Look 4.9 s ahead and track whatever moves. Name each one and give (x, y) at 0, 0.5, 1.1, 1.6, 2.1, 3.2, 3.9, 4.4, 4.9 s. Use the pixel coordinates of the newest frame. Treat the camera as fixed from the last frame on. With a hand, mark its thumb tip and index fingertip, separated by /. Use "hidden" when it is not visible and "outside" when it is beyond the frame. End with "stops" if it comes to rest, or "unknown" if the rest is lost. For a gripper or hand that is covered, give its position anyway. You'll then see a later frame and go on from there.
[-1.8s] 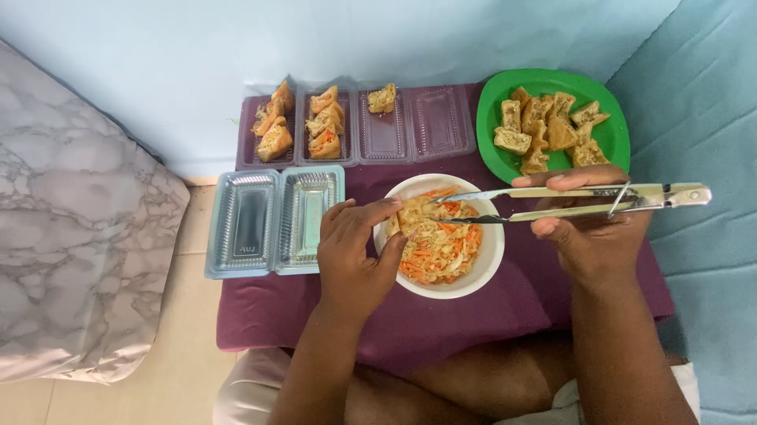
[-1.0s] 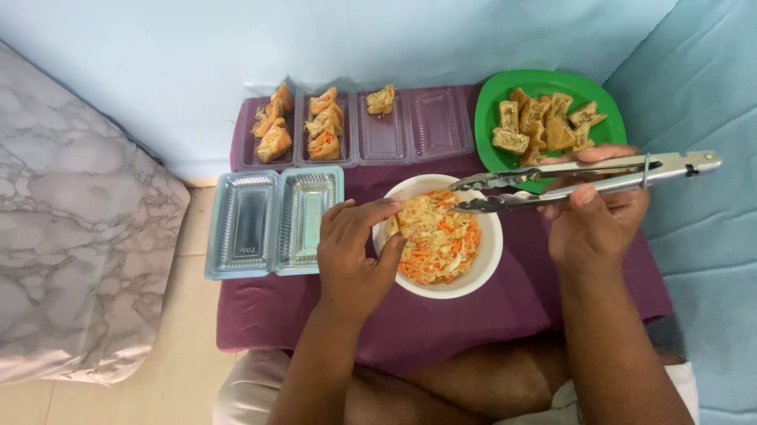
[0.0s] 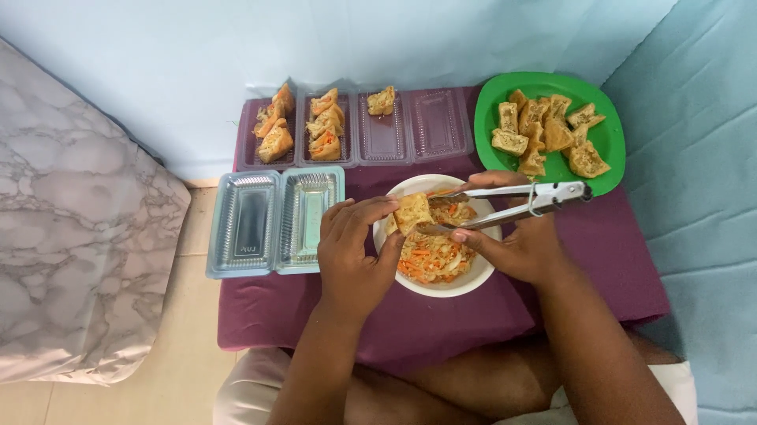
metal tongs: (511, 204) (545, 186) (512, 204) (538, 188) (565, 179) (544, 192) (562, 179) (517, 205) (522, 200)
right hand: (459, 232)/(478, 180) (485, 213)/(522, 137) (457, 229)/(465, 185) (483, 211)/(498, 175) (537, 198)/(547, 173) (496, 209)/(515, 181) (521, 202)/(530, 170) (461, 234)/(472, 200) (468, 224)/(476, 197)

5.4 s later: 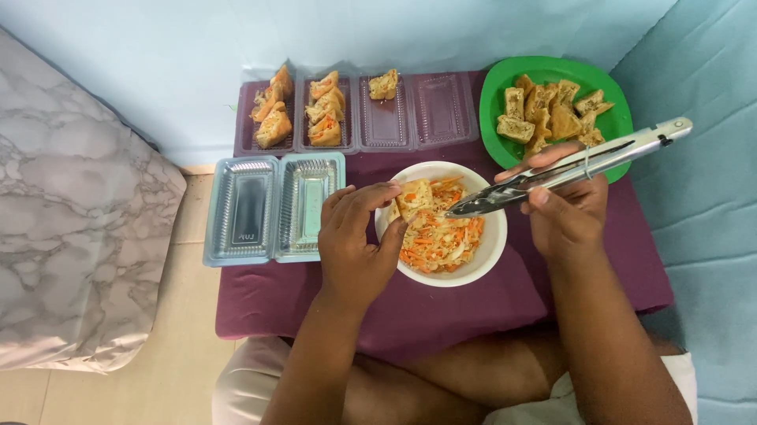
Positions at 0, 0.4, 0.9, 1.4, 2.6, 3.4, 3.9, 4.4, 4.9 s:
metal tongs: (568, 169) (568, 173) (566, 172) (569, 172) (578, 166) (560, 178) (546, 184) (558, 175) (559, 174)
left hand: (399, 214)/(397, 189) (406, 222)/(403, 191) (411, 221)/(406, 189) (407, 219)/(398, 188) (406, 220)/(401, 190) (413, 222)/(408, 192) stops
right hand: (536, 194)/(538, 167) (533, 190)/(546, 164) (536, 194)/(542, 158) (515, 197)/(530, 164) (546, 178)/(556, 157) (514, 196)/(530, 168) (496, 202)/(513, 175) (518, 196)/(530, 162) (515, 193)/(527, 159)

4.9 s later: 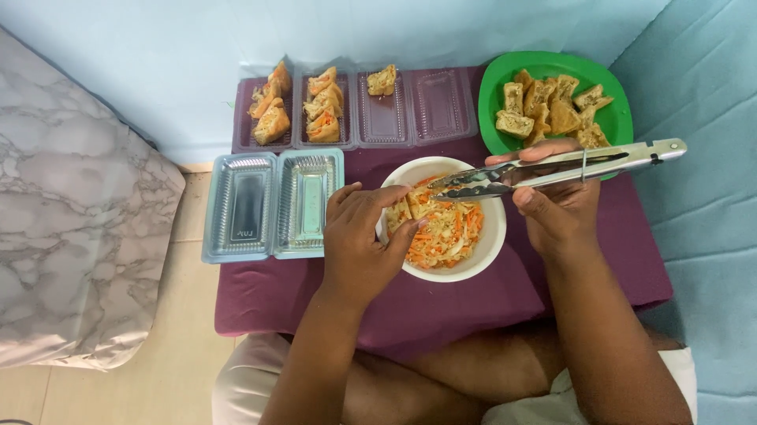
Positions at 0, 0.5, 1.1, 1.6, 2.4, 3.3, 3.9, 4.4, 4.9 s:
metal tongs: (558, 169) (564, 163) (573, 157) (572, 156) (568, 156) stops
right hand: (514, 189)/(526, 155) (537, 182)/(541, 152) (553, 171)/(552, 147) (548, 171)/(548, 146) (541, 175)/(542, 147) (537, 178)/(539, 149) stops

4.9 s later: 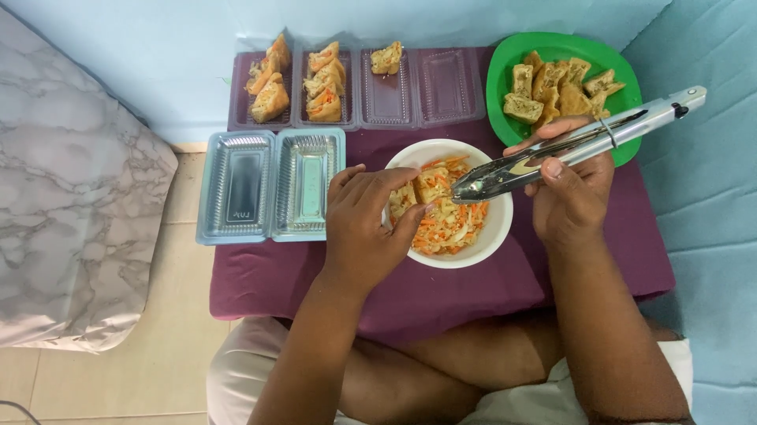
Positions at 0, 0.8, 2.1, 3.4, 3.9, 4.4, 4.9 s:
metal tongs: (578, 144) (578, 144) (569, 151) (561, 134) (558, 176) (577, 172) (586, 189)
left hand: (420, 203)/(417, 171) (418, 203)/(416, 170) (422, 203)/(419, 173) (409, 205)/(416, 172) (407, 211)/(407, 171) (407, 204)/(413, 175) (401, 202)/(409, 174)
right hand: (551, 163)/(549, 136) (551, 162)/(549, 136) (538, 162)/(535, 140) (516, 156)/(547, 103) (503, 213)/(513, 164) (499, 197)/(523, 164) (503, 211)/(528, 174)

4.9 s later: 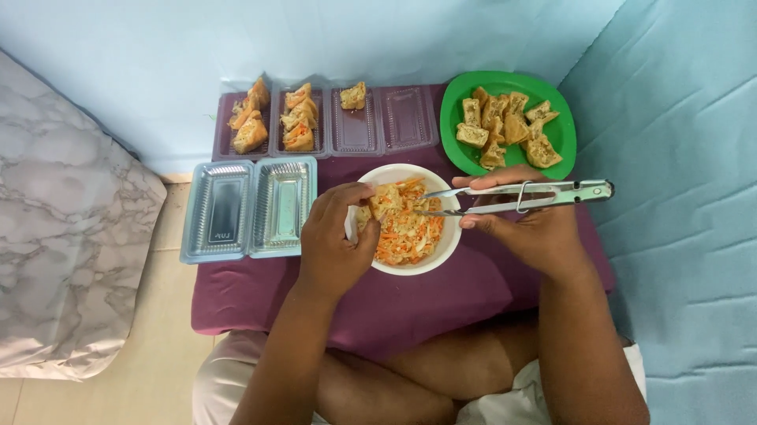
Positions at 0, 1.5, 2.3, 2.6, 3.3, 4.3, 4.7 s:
metal tongs: (518, 198) (531, 186) (527, 193) (503, 206) (506, 203) (534, 183) (509, 191)
left hand: (368, 217)/(371, 191) (378, 222)/(364, 197) (382, 224)/(367, 198) (383, 225)/(370, 199) (370, 218)/(354, 196) (375, 220)/(359, 197) (382, 224)/(367, 199)
right hand: (453, 221)/(471, 188) (466, 204)/(488, 177) (460, 211)/(486, 183) (437, 224)/(459, 196) (445, 218)/(458, 190) (475, 203)/(498, 177) (448, 218)/(471, 185)

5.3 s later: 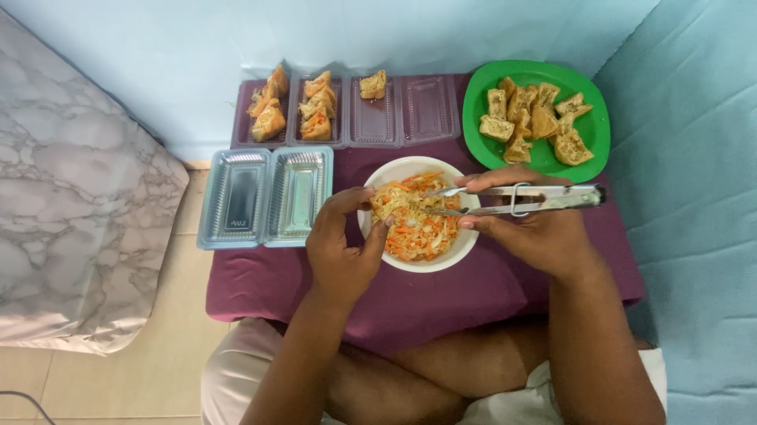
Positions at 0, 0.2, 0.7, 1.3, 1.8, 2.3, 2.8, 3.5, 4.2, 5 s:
metal tongs: (516, 199) (480, 207) (521, 194) (539, 190) (538, 193) (544, 200) (532, 208) (533, 213) (554, 205) (487, 214)
left hand: (385, 215)/(369, 193) (386, 215)/(369, 194) (388, 216)/(373, 194) (398, 225)/(383, 197) (401, 225)/(384, 196) (399, 224)/(382, 196) (398, 223)/(383, 195) (400, 223)/(383, 194) (402, 225)/(381, 195) (394, 218)/(372, 196)
right hand: (453, 222)/(467, 189) (439, 222)/(443, 197) (466, 213)/(480, 185) (480, 208)/(507, 181) (473, 213)/(503, 182) (475, 216)/(504, 189) (459, 221)/(486, 195) (464, 228)/(493, 202) (482, 218)/(515, 188) (441, 223)/(447, 199)

